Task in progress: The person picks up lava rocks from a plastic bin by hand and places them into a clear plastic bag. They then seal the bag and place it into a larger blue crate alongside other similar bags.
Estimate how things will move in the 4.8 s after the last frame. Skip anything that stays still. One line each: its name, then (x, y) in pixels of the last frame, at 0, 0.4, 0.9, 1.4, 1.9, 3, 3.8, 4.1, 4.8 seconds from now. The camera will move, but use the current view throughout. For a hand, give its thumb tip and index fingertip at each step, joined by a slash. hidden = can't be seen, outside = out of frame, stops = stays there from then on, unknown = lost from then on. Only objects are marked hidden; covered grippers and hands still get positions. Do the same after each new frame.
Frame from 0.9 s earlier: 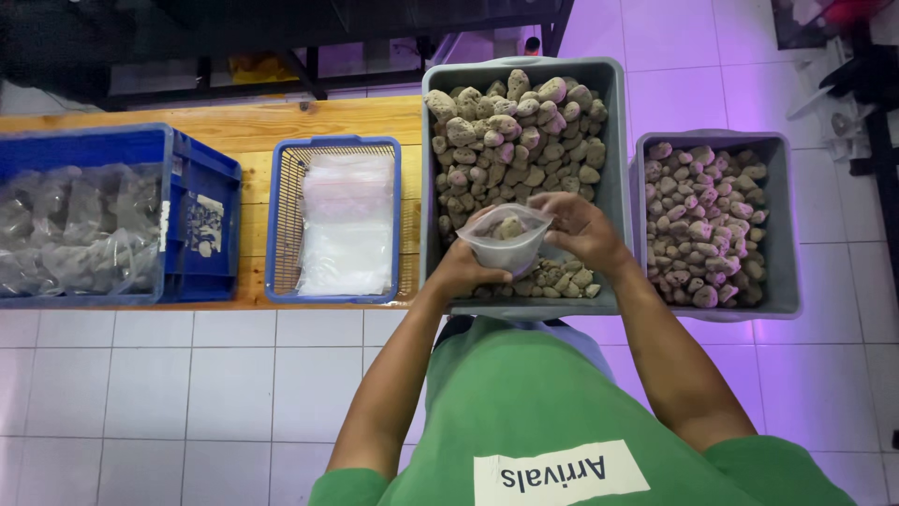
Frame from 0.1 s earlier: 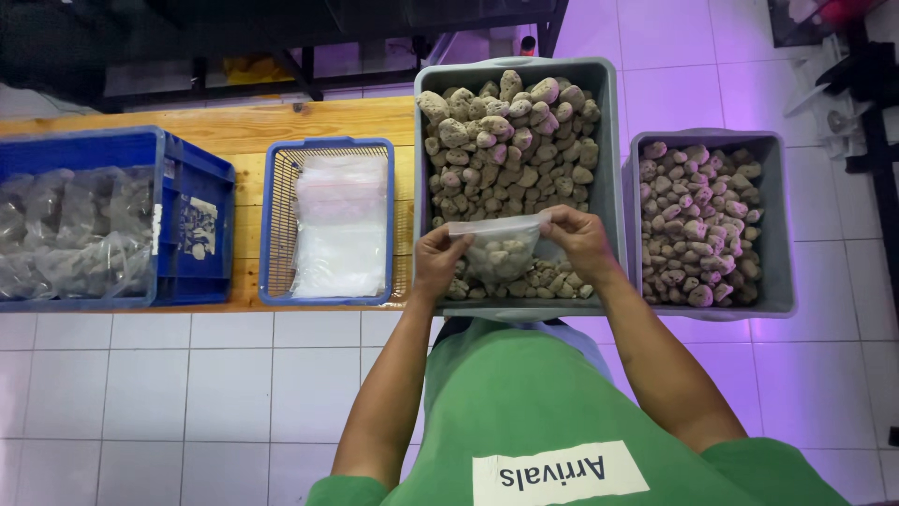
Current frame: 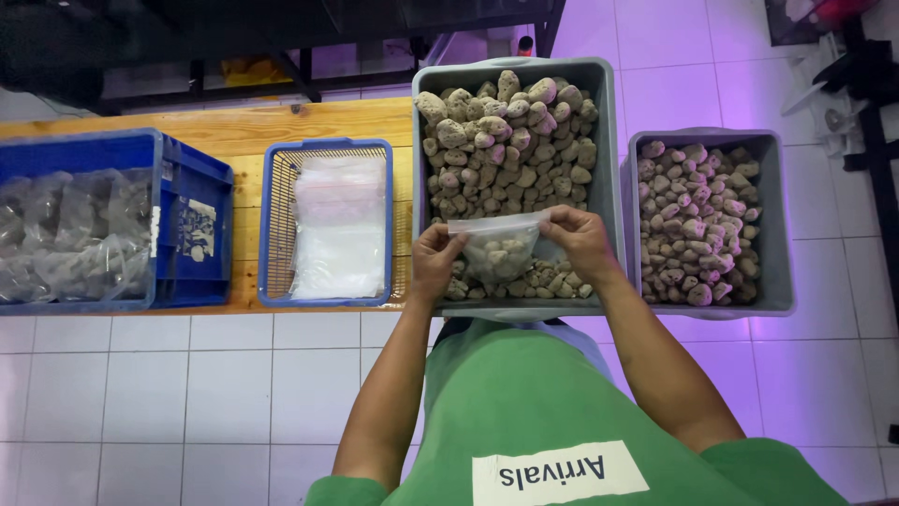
clear zip bag of lava rocks: (499, 249) (497, 247) (498, 250) (500, 252) (504, 255) (481, 239) (364, 247) (331, 239) (157, 252)
left hand: (469, 233)/(463, 232) (457, 231)/(453, 235) (475, 236)/(467, 235) (486, 244)/(478, 240) (499, 244)/(492, 236) (457, 236)/(453, 214) (335, 214)/(343, 213) (328, 268)/(312, 213) (115, 304)/(120, 238)
right hand: (538, 222)/(538, 220) (539, 220)/(540, 218) (531, 227)/(533, 225) (524, 235)/(525, 231) (512, 240)/(519, 239) (492, 269)/(492, 224) (344, 258)/(360, 232) (321, 242)/(328, 226) (181, 314)/(184, 263)

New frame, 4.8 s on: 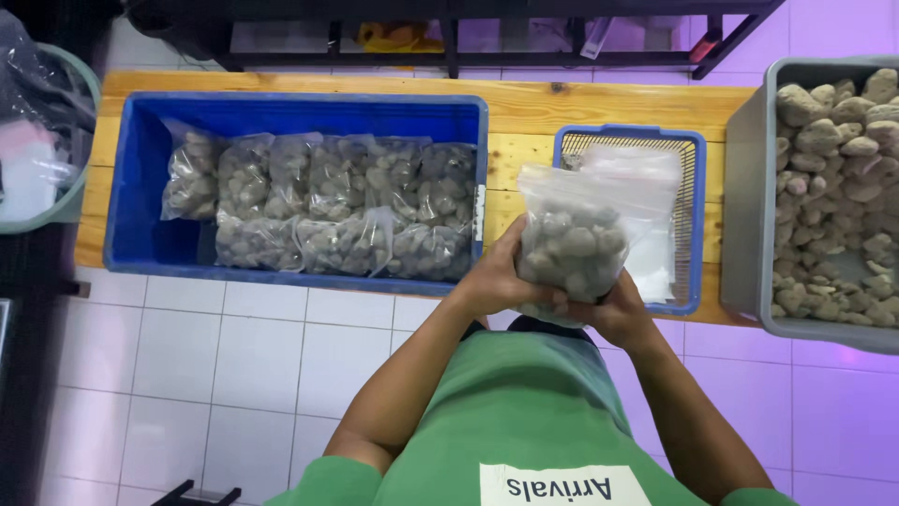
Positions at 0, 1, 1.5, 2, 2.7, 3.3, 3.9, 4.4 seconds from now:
clear zip bag of lava rocks: (570, 246) (343, 202) (244, 196) (167, 193) (75, 203) (105, 217) (174, 236) (161, 230)
left hand: (565, 303)/(555, 227) (344, 240)/(336, 194) (238, 235)/(238, 186) (167, 227)/(158, 183) (86, 240)/(53, 193) (93, 250)/(88, 195) (114, 268)/(124, 224) (100, 244)/(116, 221)
right hand: (557, 313)/(565, 258) (370, 264)/(382, 222) (274, 263)/(288, 216) (214, 243)/(228, 206) (111, 173)/(144, 192) (147, 199)/(169, 215) (234, 234)/(251, 238) (218, 225)/(237, 232)

